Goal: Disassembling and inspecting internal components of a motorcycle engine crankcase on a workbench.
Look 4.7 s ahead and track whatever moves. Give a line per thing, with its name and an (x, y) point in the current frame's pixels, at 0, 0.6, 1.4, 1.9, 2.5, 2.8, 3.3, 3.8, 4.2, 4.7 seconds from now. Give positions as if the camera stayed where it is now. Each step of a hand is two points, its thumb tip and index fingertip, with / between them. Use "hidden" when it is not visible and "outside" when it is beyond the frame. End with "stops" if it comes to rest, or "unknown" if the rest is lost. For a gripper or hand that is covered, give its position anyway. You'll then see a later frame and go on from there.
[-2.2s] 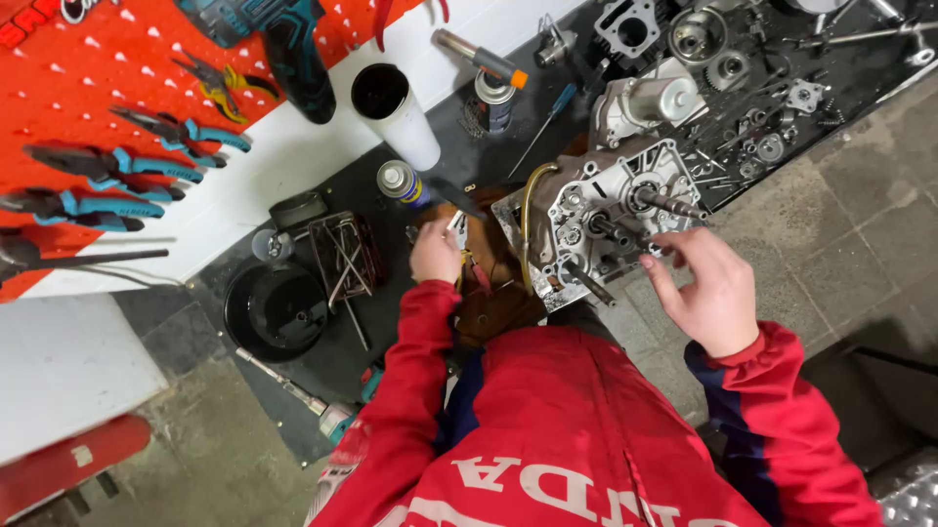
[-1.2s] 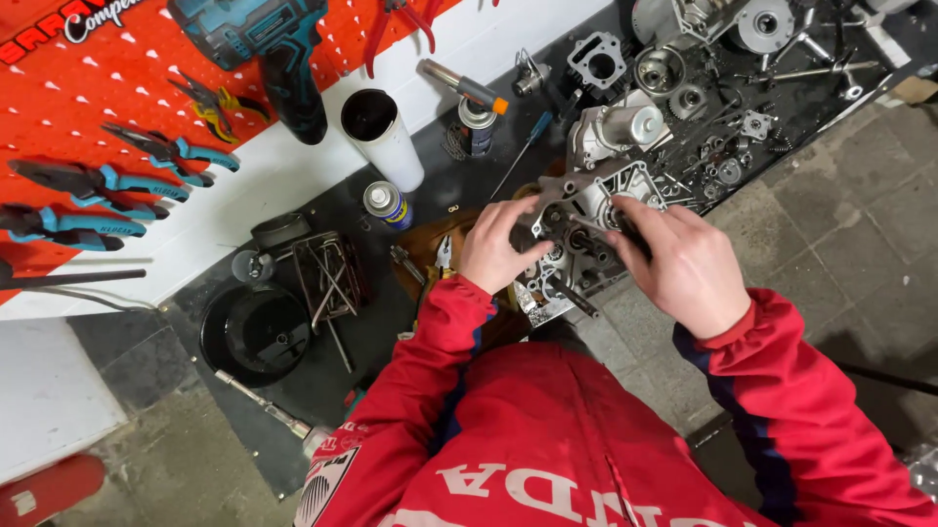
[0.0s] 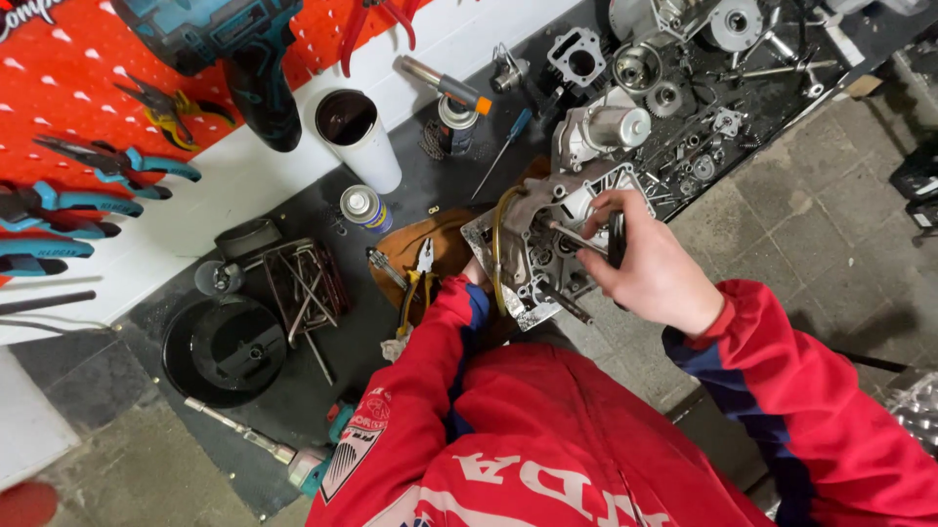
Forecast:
T-handle socket wrench with black grip: (592, 243) (589, 237) (579, 233) (585, 247) (588, 242) (590, 239) (594, 233) (592, 240) (589, 250) (566, 244)
right hand: (584, 257)/(597, 205) (592, 243)/(600, 213) (573, 244)/(572, 223) (570, 266)/(608, 261) (572, 257)/(603, 262) (570, 269)/(603, 263) (601, 236)/(613, 234) (598, 225)/(609, 226) (588, 251)/(599, 247) (553, 293)/(575, 265)

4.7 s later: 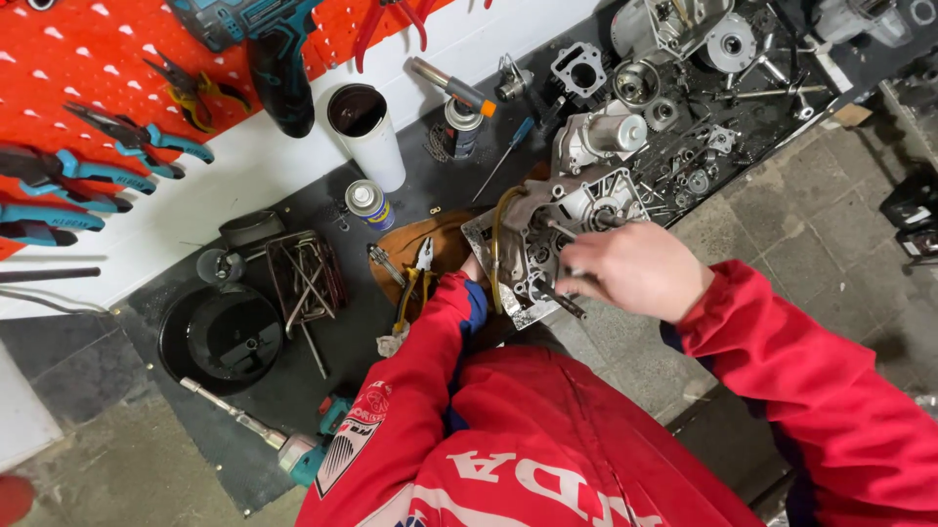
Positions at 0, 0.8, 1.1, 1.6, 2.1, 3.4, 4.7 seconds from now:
T-handle socket wrench with black grip: (572, 237) hidden hidden hidden hidden (671, 269) hidden
right hand: (559, 284)/(580, 258) (569, 275)/(608, 264) (572, 251)/(597, 255) (571, 258)/(596, 256) (574, 256)/(594, 252) (580, 256)/(598, 254) (581, 267)/(596, 255)

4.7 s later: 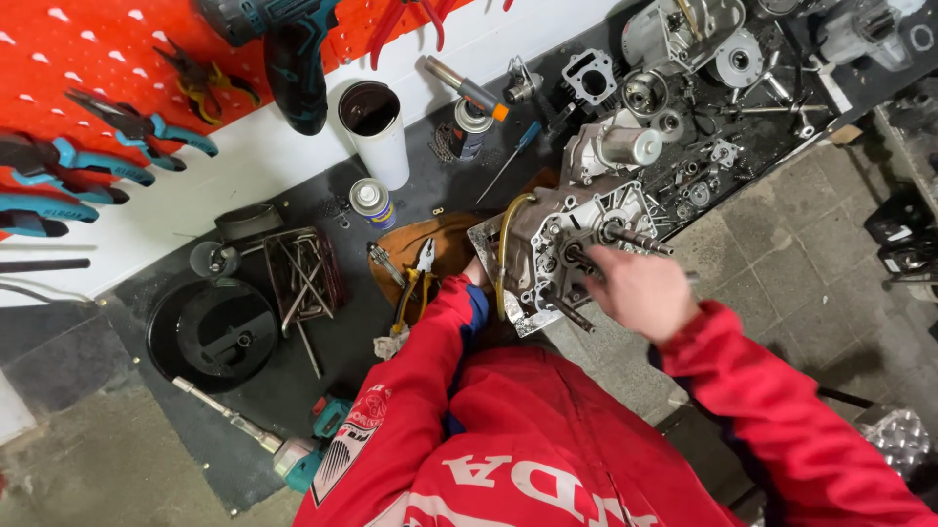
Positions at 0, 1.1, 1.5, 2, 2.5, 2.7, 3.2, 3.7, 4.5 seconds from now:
T-handle socket wrench with black grip: hidden (610, 239) (597, 258) (576, 232) (618, 319) (598, 319) (590, 309) (599, 308) (597, 233)
right hand: (589, 277)/(605, 265) (623, 209)/(634, 208) (607, 254)/(619, 240) (586, 257)/(578, 229) (588, 259)/(619, 263) (573, 260)/(607, 272) (576, 262)/(602, 268) (585, 268)/(612, 265) (600, 224)/(628, 225)

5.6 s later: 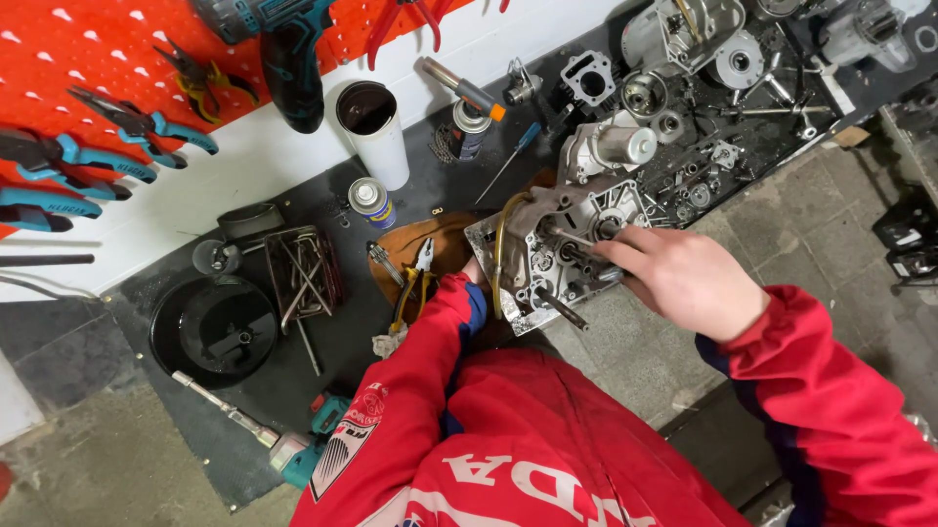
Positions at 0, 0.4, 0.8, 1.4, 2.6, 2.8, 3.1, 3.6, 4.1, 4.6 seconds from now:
T-handle socket wrench with black grip: (586, 244) (648, 238) (632, 251) (619, 245) (586, 241) (583, 240) (584, 241) (659, 292) hidden hidden
left hand: (499, 246)/(510, 251) (502, 245)/(513, 251) (515, 250)/(528, 258) (502, 246)/(514, 253) (500, 246)/(510, 249) (502, 245)/(510, 254) (503, 242)/(512, 251) (506, 247)/(517, 247) (504, 243)/(517, 249) (509, 247)/(521, 254)
right hand: (631, 281)/(599, 251) (674, 268)/(682, 248) (652, 269)/(666, 244) (635, 260)/(649, 235) (635, 278)/(602, 251) (631, 272)/(605, 247) (629, 275)/(601, 251) (637, 298)/(663, 284) (573, 260)/(603, 269) (576, 265)/(601, 269)

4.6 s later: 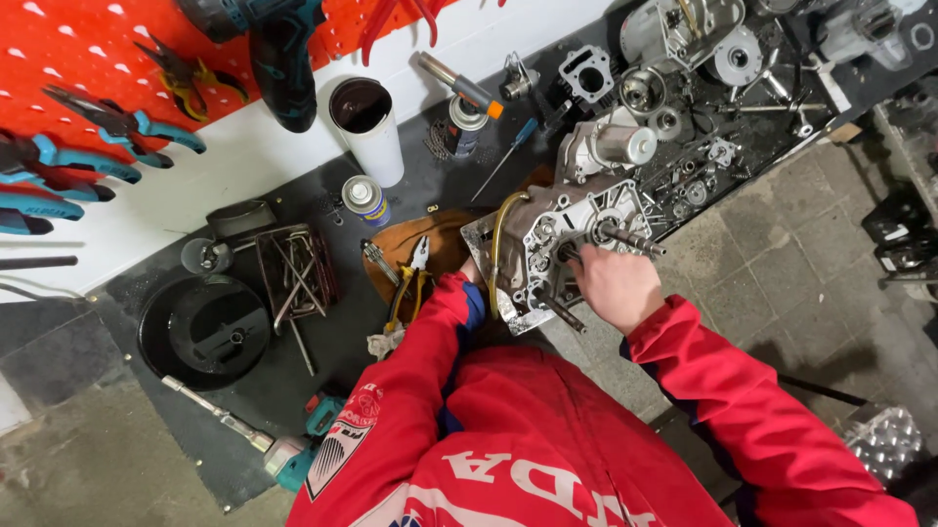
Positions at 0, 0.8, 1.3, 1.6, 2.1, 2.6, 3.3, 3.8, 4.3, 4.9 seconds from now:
T-handle socket wrench with black grip: hidden hidden (661, 367) (668, 373) (492, 234) (476, 228) (396, 248) (403, 266) stops
yellow-handled combination pliers: (413, 275) (413, 275) (413, 275) (413, 275) (413, 275) (413, 275) (413, 275) (420, 275) (487, 347) (585, 370)
left hand: (504, 246)/(516, 252) (499, 250)/(508, 257) (489, 257)/(495, 265) (468, 266)/(466, 259) (500, 261)/(499, 268) (476, 245)/(475, 238) (400, 261)/(393, 257) (432, 291)/(410, 276) (482, 380)/(497, 338) (563, 396)/(575, 377)
right hand: (571, 264)/(597, 268) (580, 294)/(597, 263) (665, 337)/(675, 337) (686, 356)/(690, 344) (571, 242)/(596, 252) (576, 273)/(573, 264) (575, 255)/(599, 262) (585, 274)/(586, 256) (590, 272)/(588, 260) (587, 258)/(611, 260)

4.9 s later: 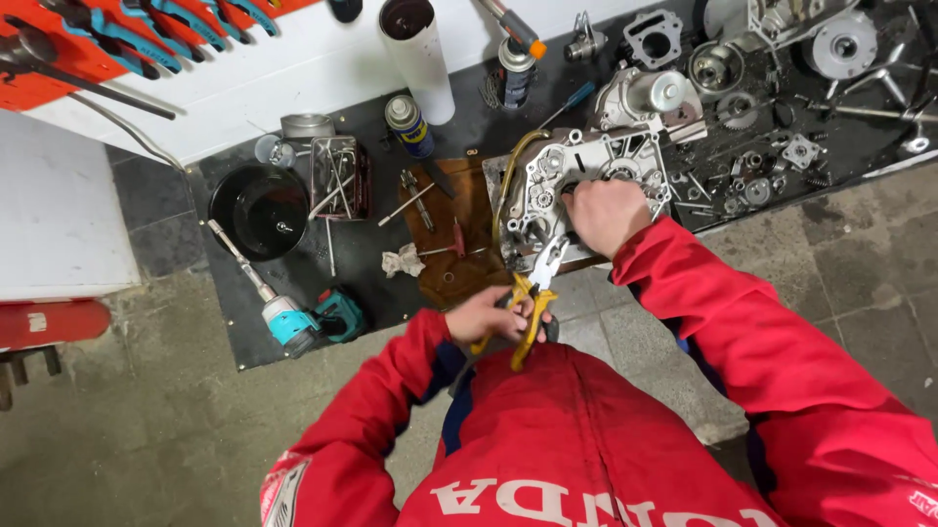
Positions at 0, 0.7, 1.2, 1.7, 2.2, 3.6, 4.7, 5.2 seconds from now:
T-handle socket wrench with black grip: (416, 196) (416, 196) (416, 196) (416, 196) (416, 196) (416, 196) (483, 136) (555, 137)
yellow-handled combination pliers: (531, 296) (560, 308) (529, 295) (569, 299) (519, 321) (424, 244) stops
left hand: (513, 328)/(529, 313) (559, 337)/(582, 308) (511, 318)/(527, 316) (576, 325)/(579, 317) (497, 351)/(517, 336) (524, 215)/(531, 222) (469, 153)/(475, 147) (526, 205)/(514, 153)
right hand: (564, 198)/(591, 208) (565, 207)/(601, 213) (571, 200)/(602, 207) (585, 211)/(582, 195) (583, 212)/(578, 200) (579, 197)/(589, 190) (508, 157)/(524, 93) (576, 168)/(593, 146)

